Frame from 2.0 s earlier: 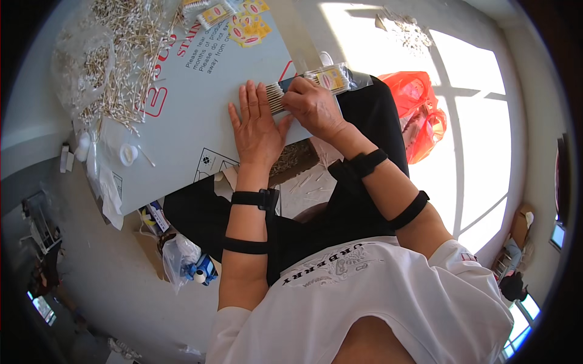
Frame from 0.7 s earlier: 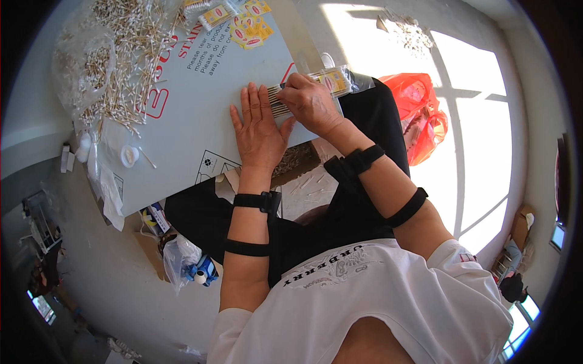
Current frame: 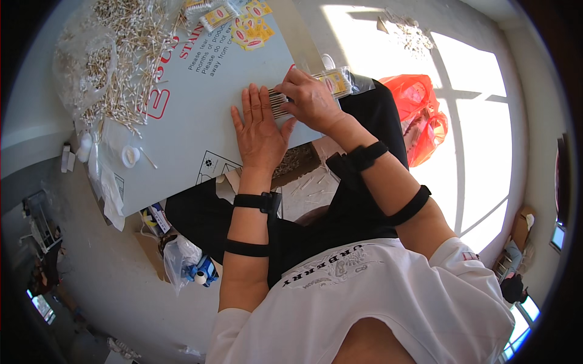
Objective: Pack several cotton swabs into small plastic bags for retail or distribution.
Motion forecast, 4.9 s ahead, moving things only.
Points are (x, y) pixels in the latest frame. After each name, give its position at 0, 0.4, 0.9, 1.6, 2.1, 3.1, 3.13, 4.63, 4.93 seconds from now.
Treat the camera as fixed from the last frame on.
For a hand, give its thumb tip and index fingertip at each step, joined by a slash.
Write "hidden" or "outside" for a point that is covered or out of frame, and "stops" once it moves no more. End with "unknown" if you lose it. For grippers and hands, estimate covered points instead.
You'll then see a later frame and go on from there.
bunch of cotton swabs: (278, 103) (279, 103) (284, 101) (287, 100) (287, 99) (284, 103) (284, 103) (304, 93) (298, 94)
right hand: (285, 104)/(279, 93) (286, 113)/(275, 89) (290, 111)/(284, 92) (293, 96)/(296, 93) (289, 90)/(294, 91) (287, 111)/(280, 88) (287, 112)/(280, 89) (321, 81)/(314, 68) (354, 65)/(345, 61)

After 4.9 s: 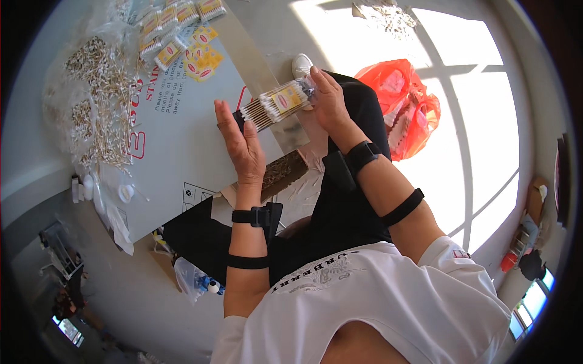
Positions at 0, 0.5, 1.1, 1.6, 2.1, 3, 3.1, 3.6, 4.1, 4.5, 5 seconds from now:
bunch of cotton swabs: (256, 115) (262, 113) (271, 109) (273, 108) (275, 108) (270, 110) (271, 110) (271, 107) hidden hidden hidden
single cotton swab: hidden hidden hidden hidden hidden (246, 112) (246, 111) (240, 101) (242, 119) (244, 129) (232, 127)
single cotton swab: hidden hidden hidden hidden hidden (248, 108) (248, 107) (245, 108) (255, 129) (254, 137) (253, 145)
left hand: (259, 120)/(230, 100) (237, 109)/(229, 91) (254, 104)/(245, 88) (262, 106)/(262, 101) (260, 101)/(260, 98) (230, 121)/(228, 119) (229, 121)/(228, 118) (229, 114)/(226, 113) (227, 130)/(223, 128) (234, 138)/(237, 131) (234, 142)/(233, 151)
right hand: (313, 68)/(306, 66) (295, 75)/(280, 82) (297, 77)/(280, 84) (282, 104)/(285, 84) (277, 105)/(290, 87) (278, 101)/(288, 88) (279, 101)/(288, 88) (289, 90)/(305, 72) (251, 125)/(252, 129) (254, 127)/(252, 135) (251, 135)/(250, 142)

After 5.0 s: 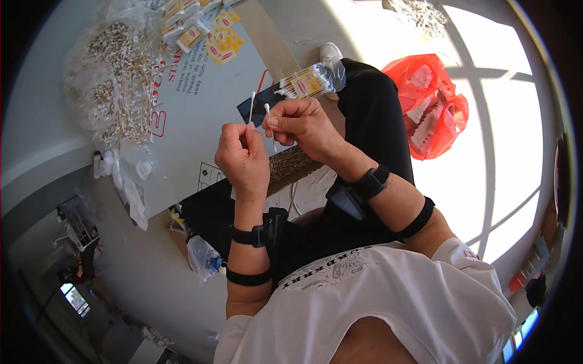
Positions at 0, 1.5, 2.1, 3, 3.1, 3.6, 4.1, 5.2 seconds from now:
single cotton swab: (271, 127) (297, 132) (290, 140) (269, 102) (276, 105) (282, 126) (282, 116) (277, 96)
single cotton swab: hidden hidden (158, 114) (270, 133) (274, 136) (281, 131) (282, 118) (276, 98)
left hand: (253, 124)/(251, 133) (213, 145)/(210, 145) (155, 119)/(152, 120) (270, 114)/(270, 120) (276, 118)/(277, 124) (281, 137)/(281, 142) (272, 127)/(273, 131) (267, 95)/(268, 100)
right hand: (270, 118)/(269, 124) (286, 125)/(289, 131) (280, 129)/(283, 135) (264, 107)/(264, 107) (272, 105)/(274, 108) (279, 115)/(283, 118) (300, 88)/(305, 84) (309, 67)/(311, 71)

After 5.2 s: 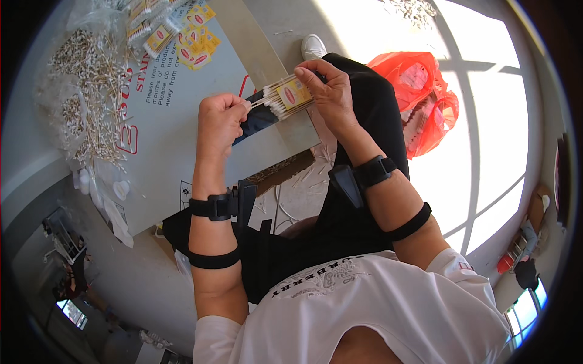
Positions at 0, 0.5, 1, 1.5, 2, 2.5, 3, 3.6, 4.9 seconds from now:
clear swab bag with yellow label: (293, 94) (293, 93) (293, 94) (293, 93) (296, 92) (299, 92) (305, 85) (302, 88) (295, 96)
left hand: (248, 102)/(249, 108) (230, 101)/(218, 81) (246, 88)/(237, 51) (246, 103)/(233, 74) (245, 104)/(233, 73) (253, 100)/(245, 66) (322, 118)/(285, 78) (252, 100)/(239, 76) (247, 109)/(238, 78)
right hand: (295, 69)/(296, 73) (298, 67)/(296, 69) (306, 62)/(294, 74) (299, 81)/(304, 65) (310, 108)/(290, 77) (303, 113)/(285, 82) (309, 90)/(315, 49) (323, 61)/(304, 68) (297, 111)/(276, 84)

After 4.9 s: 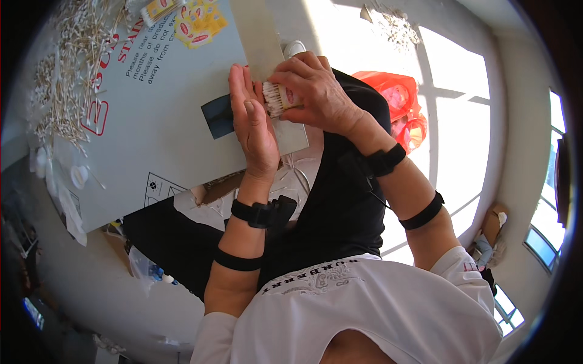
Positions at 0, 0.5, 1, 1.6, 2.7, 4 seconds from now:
clear swab bag with yellow label: (287, 96) (289, 93) (297, 88) (277, 94) (334, 82) (302, 92)
left hand: (248, 99)/(236, 66) (302, 131)/(272, 84) (315, 124)/(285, 73) (259, 104)/(241, 68) (309, 140)/(279, 104) (246, 93)/(256, 63)
right hand: (285, 113)/(272, 81) (287, 110)/(280, 72) (321, 74)/(301, 79) (295, 76)/(283, 84) (324, 65)/(357, 59) (314, 81)/(317, 79)

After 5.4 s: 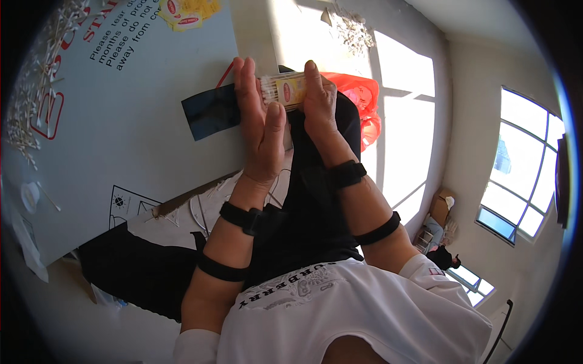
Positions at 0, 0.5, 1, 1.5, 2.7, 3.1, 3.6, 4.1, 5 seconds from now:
clear swab bag with yellow label: (287, 91) (283, 90) (277, 94) (278, 91) (281, 86) (282, 85) (278, 87) (286, 96) (263, 91)
left hand: (281, 104)/(246, 57) (282, 132)/(243, 87) (269, 145)/(249, 102) (271, 143)/(250, 100) (312, 124)/(290, 73) unknown
right hand: (312, 61)/(299, 90) (294, 72)/(308, 66) (265, 77)/(283, 52) (268, 76)/(286, 52) (329, 78)/(279, 64) (331, 80)/(279, 60) (324, 73)/(261, 51) unknown

